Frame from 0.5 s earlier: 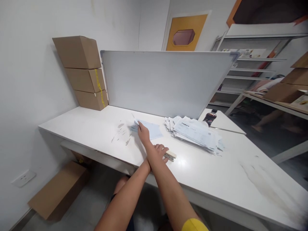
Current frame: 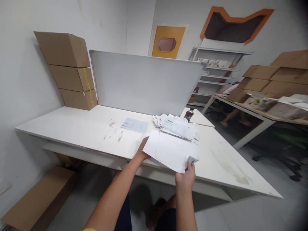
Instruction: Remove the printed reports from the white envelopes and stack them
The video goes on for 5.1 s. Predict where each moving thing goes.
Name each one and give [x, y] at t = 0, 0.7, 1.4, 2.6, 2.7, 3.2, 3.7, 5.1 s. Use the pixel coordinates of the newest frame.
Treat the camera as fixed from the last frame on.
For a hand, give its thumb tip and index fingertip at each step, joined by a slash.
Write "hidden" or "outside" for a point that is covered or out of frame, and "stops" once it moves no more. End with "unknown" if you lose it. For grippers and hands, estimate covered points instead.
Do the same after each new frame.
pale blue report sheets: [171, 151] [169, 159] [165, 153] [163, 144] [163, 146] [164, 151] [168, 164] [172, 161]
right hand: [187, 160]/[190, 156] [185, 172]/[185, 166] [177, 173]/[174, 167] [177, 156]/[177, 156] [176, 156]/[175, 156] [179, 165]/[176, 163] [189, 173]/[185, 167] [192, 166]/[191, 156]

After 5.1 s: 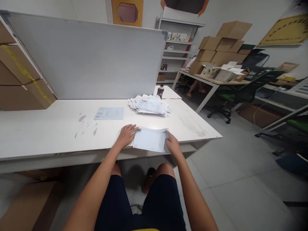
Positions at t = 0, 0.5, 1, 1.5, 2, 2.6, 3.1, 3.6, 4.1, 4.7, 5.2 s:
pale blue report sheets: [151, 140] [155, 139] [157, 138] [157, 137] [180, 92] [151, 108] stops
printed report with red stamp: [109, 114] [109, 114] [109, 114] [109, 114] [109, 114] [109, 114] [105, 122] [101, 135] [108, 134] [109, 139] [107, 137]
left hand: [135, 134]/[139, 128] [135, 134]/[139, 128] [135, 133]/[139, 127] [133, 133]/[139, 127] [133, 133]/[134, 123] [120, 125]/[121, 117] [116, 131]/[114, 126] [112, 140]/[107, 132] [100, 133]/[94, 127] [100, 134]/[94, 129] [98, 132]/[92, 126]
right hand: [167, 139]/[165, 130] [145, 132]/[139, 128] [144, 127]/[140, 127] [156, 151]/[153, 142] [175, 108]/[174, 99] [148, 118]/[151, 112] [147, 124]/[151, 120] stops

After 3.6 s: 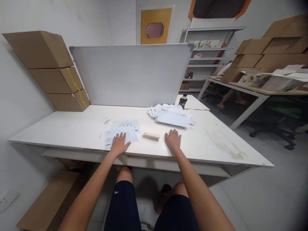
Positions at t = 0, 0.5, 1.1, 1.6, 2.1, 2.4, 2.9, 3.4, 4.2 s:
pale blue report sheets: [173, 118] [173, 118] [173, 118] [173, 118] [172, 117] [170, 114] [172, 113] [151, 117] [110, 124]
printed report with red stamp: [121, 137] [126, 136] [127, 141] [125, 139] [126, 145] [126, 148] [128, 143] stops
loose stack of printed papers: [168, 114] [168, 114] [168, 114] [168, 114] [168, 114] [167, 113] [167, 112] [170, 104] [106, 125]
left hand: [129, 143]/[126, 134] [120, 134]/[116, 128] [120, 136]/[116, 130] [118, 134]/[114, 128] [119, 139]/[114, 133] [119, 138]/[113, 132] [121, 134]/[115, 129] [121, 135]/[116, 130] [120, 136]/[118, 133]
right hand: [167, 134]/[172, 130] [167, 133]/[171, 130] [167, 134]/[171, 131] [167, 134]/[171, 130] [170, 125]/[173, 116] [168, 120]/[169, 115] [172, 121]/[171, 115] [178, 121]/[179, 112] [115, 131]/[113, 128]

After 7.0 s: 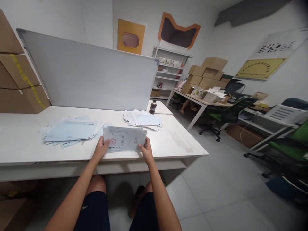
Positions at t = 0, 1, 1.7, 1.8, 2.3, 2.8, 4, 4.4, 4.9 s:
pale blue report sheets: [70, 131] [70, 131] [70, 131] [70, 131] [70, 131] [70, 131] [73, 132] [100, 151] [114, 167]
printed report with red stamp: [125, 139] [143, 143] [144, 146] [144, 147] [144, 147] [147, 137] [147, 119] stops
left hand: [111, 140]/[109, 138] [115, 139]/[116, 138] [120, 141]/[124, 135] [122, 142]/[127, 135] [125, 142]/[130, 138] [125, 141]/[126, 134] [91, 137]/[91, 137] [93, 167]/[101, 164] [84, 158]/[90, 150]
right hand: [140, 145]/[143, 137] [156, 145]/[158, 140] [157, 146]/[157, 141] [157, 147]/[156, 141] [157, 147]/[156, 141] [159, 141]/[161, 137] [147, 160]/[147, 154] [137, 168]/[132, 170] [121, 170]/[122, 169]

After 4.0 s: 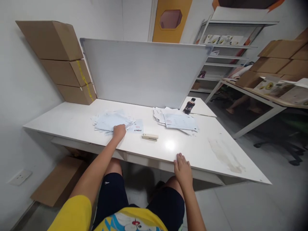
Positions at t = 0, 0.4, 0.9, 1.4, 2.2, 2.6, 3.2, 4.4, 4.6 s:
pale blue report sheets: [112, 123] [133, 144] [144, 161] [165, 162] [134, 167] hidden hidden hidden hidden
printed report with red stamp: hidden [113, 123] [113, 123] [111, 124] [156, 159] [163, 140] [161, 137] [161, 139] [161, 139]
left hand: [125, 128]/[124, 128] [127, 156]/[133, 154] [120, 147]/[125, 140] [120, 133]/[122, 132] [133, 143]/[134, 142] [146, 140]/[146, 138] [147, 140]/[148, 139] [147, 139]/[147, 138] [147, 138]/[147, 137]
right hand: [175, 161]/[175, 154] [166, 168]/[159, 167] [150, 165]/[150, 163] [164, 168]/[168, 162] [155, 168]/[154, 159] [174, 151]/[174, 144] [173, 144]/[171, 140] [173, 145]/[170, 143] [174, 146]/[171, 144]

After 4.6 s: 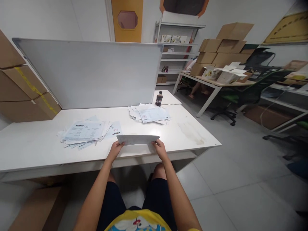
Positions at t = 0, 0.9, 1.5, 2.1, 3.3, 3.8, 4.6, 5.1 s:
printed report with red stamp: [138, 140] [141, 139] [150, 125] [149, 132] [147, 132] [147, 132] [151, 136] [152, 137]
left hand: [126, 142]/[127, 141] [126, 145]/[129, 142] [123, 146]/[128, 143] [123, 146]/[128, 143] [123, 144]/[126, 142] [123, 146]/[127, 143] [129, 141]/[133, 132] [128, 140]/[133, 133]
right hand: [153, 142]/[150, 140] [153, 141]/[151, 140] [159, 135]/[159, 132] [162, 138]/[161, 137] [161, 137]/[159, 137] [160, 137]/[158, 137] [165, 138]/[164, 139] [168, 140]/[167, 141]

